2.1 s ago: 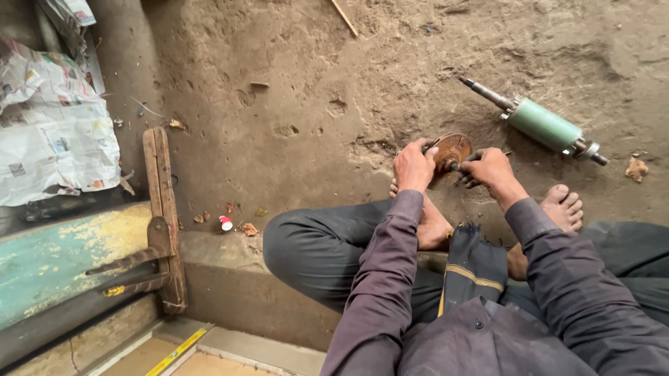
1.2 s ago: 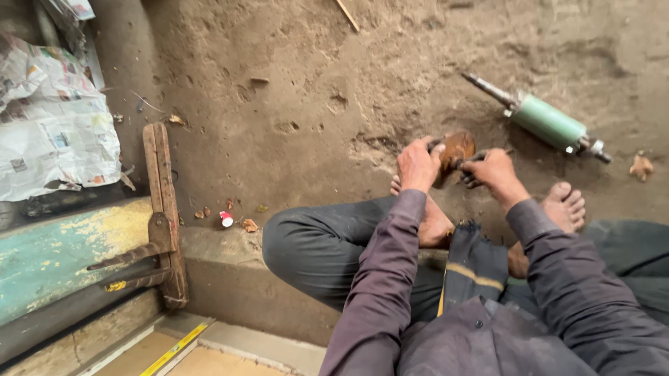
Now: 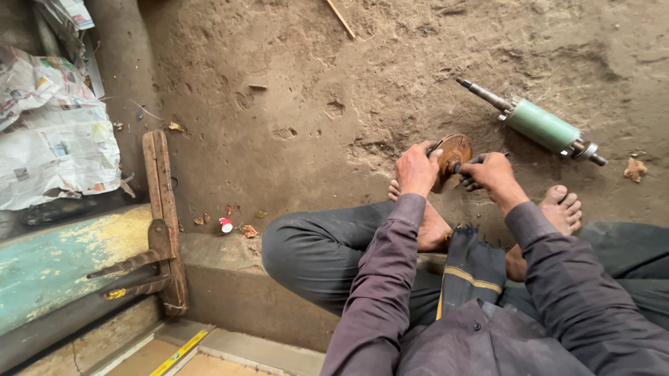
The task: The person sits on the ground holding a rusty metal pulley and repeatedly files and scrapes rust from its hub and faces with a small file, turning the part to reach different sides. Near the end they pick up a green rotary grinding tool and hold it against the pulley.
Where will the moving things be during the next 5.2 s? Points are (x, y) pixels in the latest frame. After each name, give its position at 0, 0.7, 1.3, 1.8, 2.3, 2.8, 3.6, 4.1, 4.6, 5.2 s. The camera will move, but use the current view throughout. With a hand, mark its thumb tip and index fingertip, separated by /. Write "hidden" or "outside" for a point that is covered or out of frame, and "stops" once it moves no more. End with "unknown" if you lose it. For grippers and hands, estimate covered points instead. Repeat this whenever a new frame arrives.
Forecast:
rusty metal pulley disc: (452, 157) (454, 156) (453, 156) (451, 156) (456, 138) (468, 115) (473, 111) (491, 48) (472, 66) (477, 104)
small dark file: (471, 164) (474, 161) (472, 161) (468, 165) (473, 147) (483, 130) (494, 124) (539, 66) (509, 93) (520, 113)
left hand: (442, 147)/(435, 140) (442, 147)/(436, 139) (441, 146)/(435, 139) (440, 145)/(433, 139) (453, 128)/(441, 117) (459, 111)/(449, 104) (471, 107)/(459, 97) (446, 24)/(445, 19) (436, 82)/(430, 73) (441, 88)/(506, 66)
right hand: (449, 160)/(450, 164) (452, 159)/(454, 163) (451, 158)/(453, 163) (450, 159)/(452, 164) (449, 141)/(453, 145) (459, 123)/(463, 126) (471, 121)/(480, 120) (498, 109)/(531, 55) (508, 109)/(532, 55) (534, 61)/(517, 44)

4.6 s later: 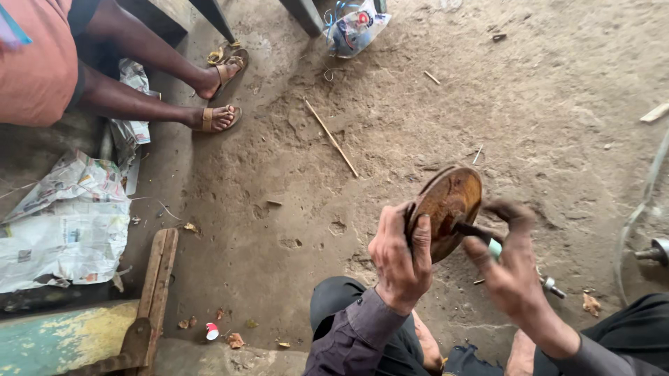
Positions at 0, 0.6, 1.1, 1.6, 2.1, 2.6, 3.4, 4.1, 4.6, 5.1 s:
rusty metal pulley disc: (446, 211) (454, 237) (438, 227) (442, 242) (460, 254) (452, 251) (449, 245) stops
small dark file: (477, 232) (488, 247) (474, 227) (478, 252) (503, 272) (570, 284) (554, 234) (535, 241) (535, 233) (530, 248)
left hand: (422, 219)/(416, 212) (425, 222)/(473, 211) (383, 204)/(441, 198) (393, 216)/(447, 212) (408, 222)/(471, 218) (400, 220)/(462, 213) (405, 212)/(463, 207) stops
right hand: (476, 244)/(490, 206) (491, 211)/(478, 197) (485, 238)/(500, 234) (469, 252)/(483, 254) (486, 268)/(496, 264) (538, 274)/(544, 268) (568, 227)/(545, 220) (551, 243)/(549, 234) (540, 247)/(533, 227) (547, 247)/(534, 234)

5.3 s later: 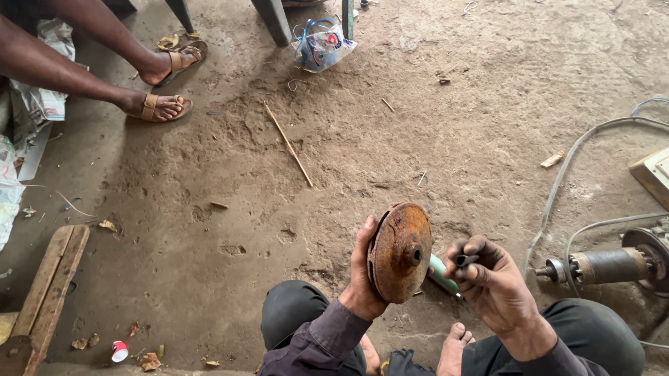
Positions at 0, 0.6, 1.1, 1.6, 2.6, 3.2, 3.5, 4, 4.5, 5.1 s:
small dark file: (467, 260) (470, 259) (443, 255) (443, 261) (455, 257) (446, 240) (449, 241) (444, 255) (446, 266) (455, 267)
right hand: (476, 267)/(467, 251) (476, 262)/(472, 248) (438, 264)/(438, 248) (431, 270)/(431, 255) (452, 257)/(448, 241) (468, 245)/(456, 236) (469, 244)/(465, 247) (455, 260)/(444, 245) (455, 265)/(438, 245) (461, 266)/(441, 254)

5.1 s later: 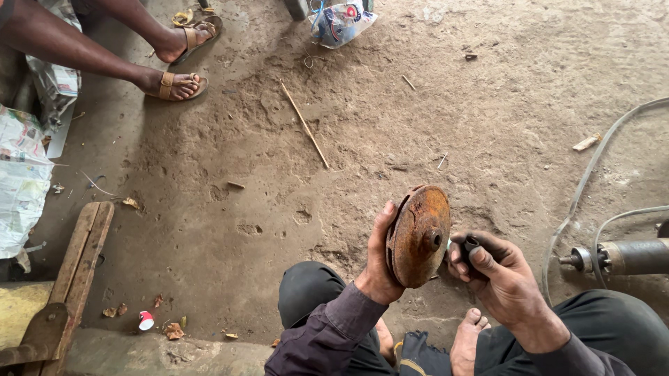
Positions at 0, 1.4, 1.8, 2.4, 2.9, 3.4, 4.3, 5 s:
small dark file: (474, 254) (469, 247) (457, 245) (457, 248) (466, 253) (462, 249) (461, 247) (456, 256)
left hand: (386, 205)/(435, 207) (386, 205)/(436, 208) (391, 212)/(432, 210) (393, 212)/(437, 212) (391, 211)/(443, 222) (394, 212)/(440, 215) (407, 218)/(434, 192) (399, 216)/(427, 195)
right hand: (481, 253)/(460, 240) (463, 251)/(461, 240) (452, 253)/(452, 242) (461, 255)/(454, 238) (472, 256)/(462, 245) (468, 255)/(461, 244) (455, 257)/(455, 244) (460, 268)/(456, 246)

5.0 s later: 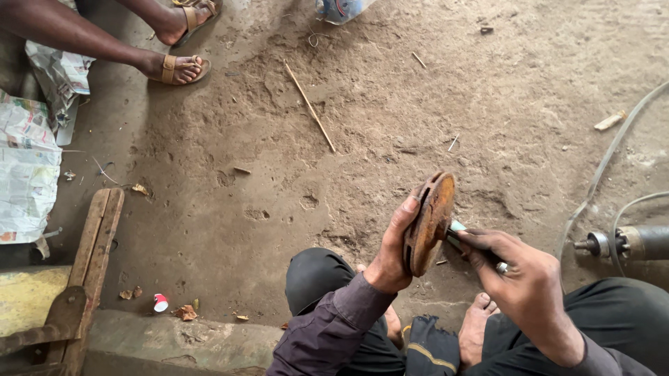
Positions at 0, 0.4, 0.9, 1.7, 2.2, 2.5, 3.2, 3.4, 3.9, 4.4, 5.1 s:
rusty metal pulley disc: (431, 223) (434, 233) (431, 230) (431, 231) (419, 227) (421, 227) (434, 233) (437, 238) (435, 236) (438, 241) (441, 241)
small dark file: (466, 242) (467, 249) (469, 242) (467, 245) (459, 243) (460, 243) (467, 250) (465, 254) (466, 256) (470, 261) (465, 256)
left hand: (408, 201)/(437, 179) (418, 211)/(446, 188) (410, 205)/(440, 187) (413, 206)/(441, 190) (388, 199)/(430, 197) (391, 200)/(432, 199) (418, 211)/(447, 187) (423, 213)/(450, 190) (426, 214)/(452, 191) (431, 219)/(455, 193) (435, 220)/(456, 195)
right hand: (471, 254)/(467, 231) (466, 260)/(462, 237) (463, 253)/(465, 235) (475, 261)/(477, 243) (471, 260)/(478, 245) (470, 262)/(477, 246) (463, 267)/(466, 243) (472, 272)/(469, 242) (475, 276)/(476, 250) (476, 276)/(471, 250) (474, 278)/(476, 247)

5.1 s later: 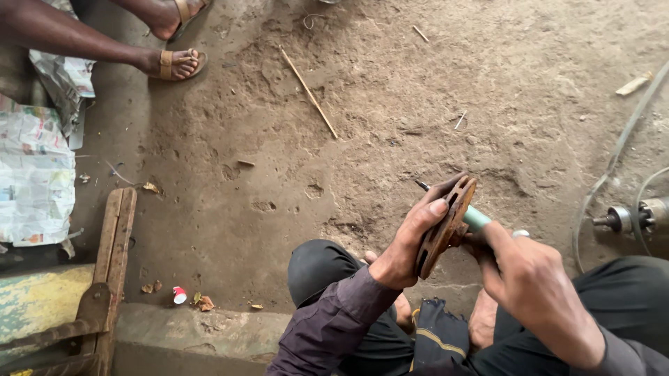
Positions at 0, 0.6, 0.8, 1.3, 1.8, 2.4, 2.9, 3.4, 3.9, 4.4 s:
small dark file: (474, 239) (474, 237) (477, 236) (476, 238) (476, 242) (480, 246) (481, 253) (481, 248) (480, 252) (475, 249)
left hand: (437, 204)/(462, 176) (422, 192)/(453, 180) (420, 192)/(449, 176) (432, 196)/(460, 178) (430, 198)/(455, 178) (440, 203)/(462, 182) (443, 208)/(464, 186) (438, 205)/(458, 184) (435, 209)/(465, 189) (438, 211)/(464, 190)
right hand: (484, 262)/(485, 229) (489, 256)/(484, 232) (487, 253)/(490, 233) (484, 256)/(487, 234) (486, 258)/(487, 238) (492, 263)/(494, 234) (486, 261)/(490, 244) (491, 263)/(489, 244) (480, 265)/(480, 248) (486, 268)/(484, 248)

